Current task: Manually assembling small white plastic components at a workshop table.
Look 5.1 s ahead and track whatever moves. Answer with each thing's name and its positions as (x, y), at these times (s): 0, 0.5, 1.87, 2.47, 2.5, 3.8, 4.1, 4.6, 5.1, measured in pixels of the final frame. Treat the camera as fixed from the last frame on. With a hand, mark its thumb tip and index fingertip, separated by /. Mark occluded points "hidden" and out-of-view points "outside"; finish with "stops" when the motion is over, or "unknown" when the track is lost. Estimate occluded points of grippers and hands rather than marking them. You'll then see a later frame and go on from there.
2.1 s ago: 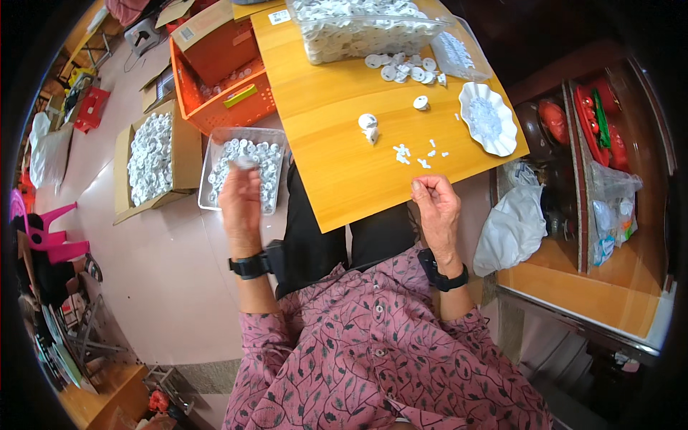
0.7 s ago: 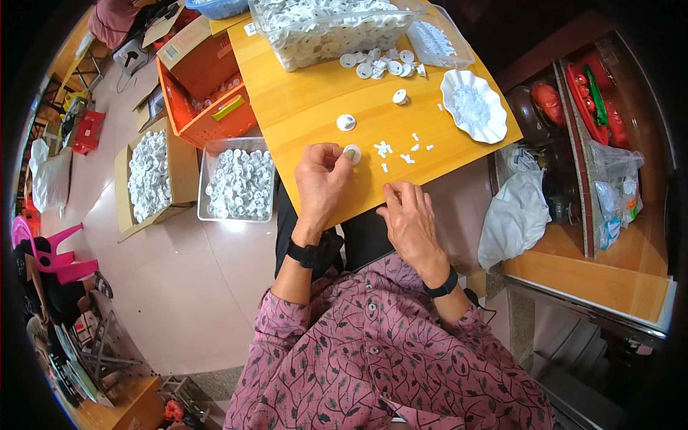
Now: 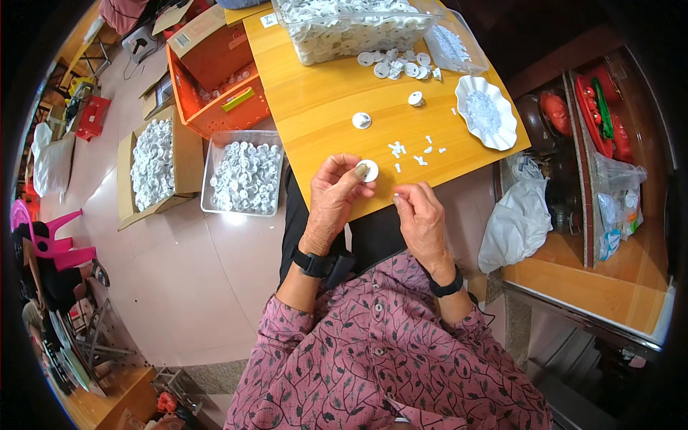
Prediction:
white round plastic cap: (367, 171) (376, 174) (376, 178) (376, 180) (376, 180) (376, 182) (375, 180) (282, 162) hidden
left hand: (359, 168)/(361, 161) (360, 175)/(370, 160) (373, 189)/(374, 166) (378, 196)/(373, 170) (378, 196)/(373, 170) (378, 195)/(375, 171) (378, 192)/(374, 169) (282, 169)/(277, 156) (304, 134)/(297, 126)
right hand: (401, 198)/(399, 191) (403, 185)/(401, 178) (388, 181)/(392, 178) (388, 182)/(391, 178) (388, 182)/(390, 178) (390, 181)/(392, 177) (390, 182)/(390, 178) (390, 189)/(388, 180) (410, 184)/(408, 173)

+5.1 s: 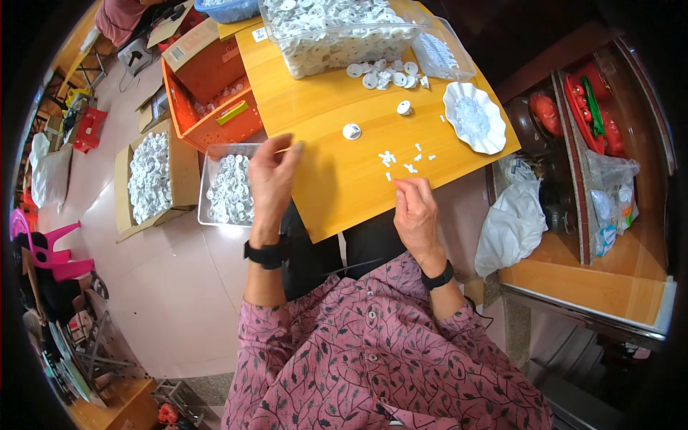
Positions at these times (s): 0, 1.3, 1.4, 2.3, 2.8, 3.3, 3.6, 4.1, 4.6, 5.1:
white round plastic cap: (351, 131) (364, 177) (362, 177) (373, 193) (368, 188) (363, 183) (363, 183) (362, 183) stops
left hand: (297, 146)/(291, 139) (360, 178)/(360, 165) (357, 178)/(361, 165) (363, 192)/(376, 183) (357, 188)/(372, 177) (353, 189)/(363, 171) stops
right hand: (402, 192)/(399, 182) (393, 216)/(391, 208) (392, 213)/(390, 208) (388, 185)/(386, 174) (387, 190)/(387, 183) (376, 189)/(375, 184) stops

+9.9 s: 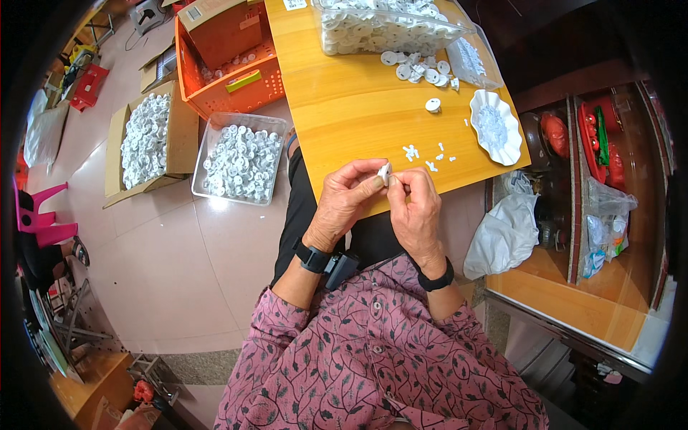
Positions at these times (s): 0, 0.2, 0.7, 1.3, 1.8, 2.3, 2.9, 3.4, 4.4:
white round plastic cap: (384, 173) (382, 172) (385, 173) (339, 153) hidden hidden hidden hidden hidden
white round plastic cap: (433, 105) (433, 105) (433, 105) (433, 105) (433, 105) (433, 105) (425, 132) (392, 173) (380, 161)
left hand: (377, 178)/(383, 163) (376, 177)/(381, 162) (375, 177)/(383, 162) (325, 158)/(332, 142) (250, 146)/(248, 139) (392, 174)/(388, 167) (387, 167)/(387, 159) (386, 173)/(388, 163) (380, 173)/(378, 147)
right hand: (392, 179)/(399, 179) (392, 181)/(395, 178) (394, 178)/(397, 179) (407, 184)/(409, 185) (423, 186)/(424, 178) (436, 154)/(441, 124) (427, 141)/(425, 133) (414, 187)/(423, 182) (412, 200)/(413, 177)

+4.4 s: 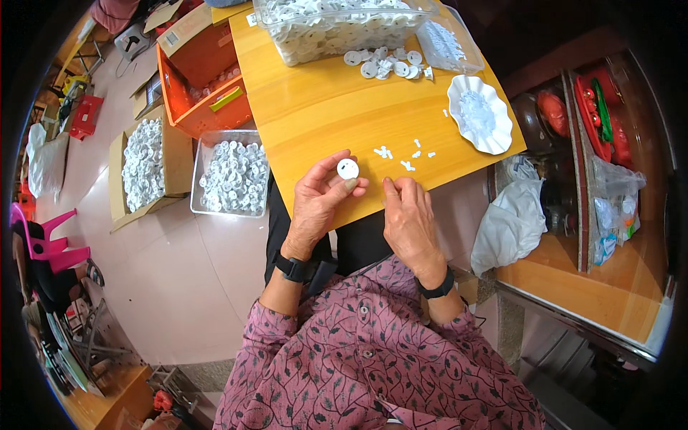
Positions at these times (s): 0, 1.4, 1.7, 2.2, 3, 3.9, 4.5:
white round plastic cap: (347, 169) (355, 174) (359, 177) (363, 178) stops
left hand: (352, 180)/(349, 152) (362, 186)/(357, 159) (368, 191)/(363, 160) (369, 194)/(362, 163) stops
right hand: (392, 203)/(390, 179) (386, 187)/(382, 177) (389, 186)/(386, 179) (391, 184)/(391, 177) (384, 184)/(382, 178) stops

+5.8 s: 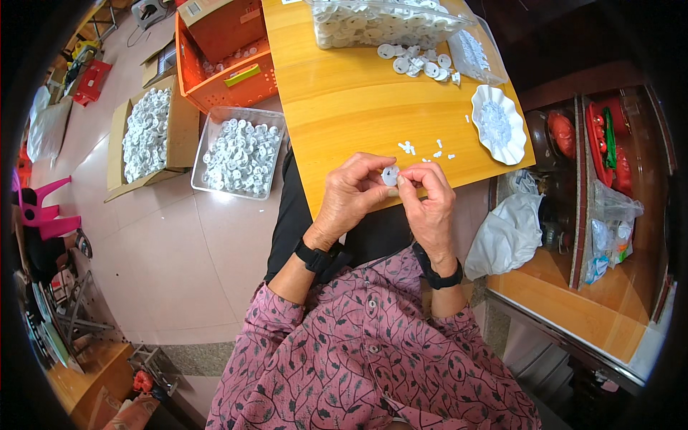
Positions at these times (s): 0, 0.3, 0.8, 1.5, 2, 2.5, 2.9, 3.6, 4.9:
left hand: (394, 190)/(391, 162) (393, 188)/(391, 161) (394, 188)/(392, 164) (396, 192)/(395, 166) (394, 191)/(394, 163) (388, 190)/(390, 161) (387, 187)/(388, 157) (219, 150)/(209, 146) (407, 88)/(391, 52)
right hand: (403, 179)/(407, 176) (400, 180)/(406, 178) (400, 182)/(405, 180) (404, 181)/(408, 179) (403, 180)/(405, 177) (400, 176)/(400, 176) (399, 173)/(398, 173) (386, 186)/(390, 188) (437, 84)/(439, 59)

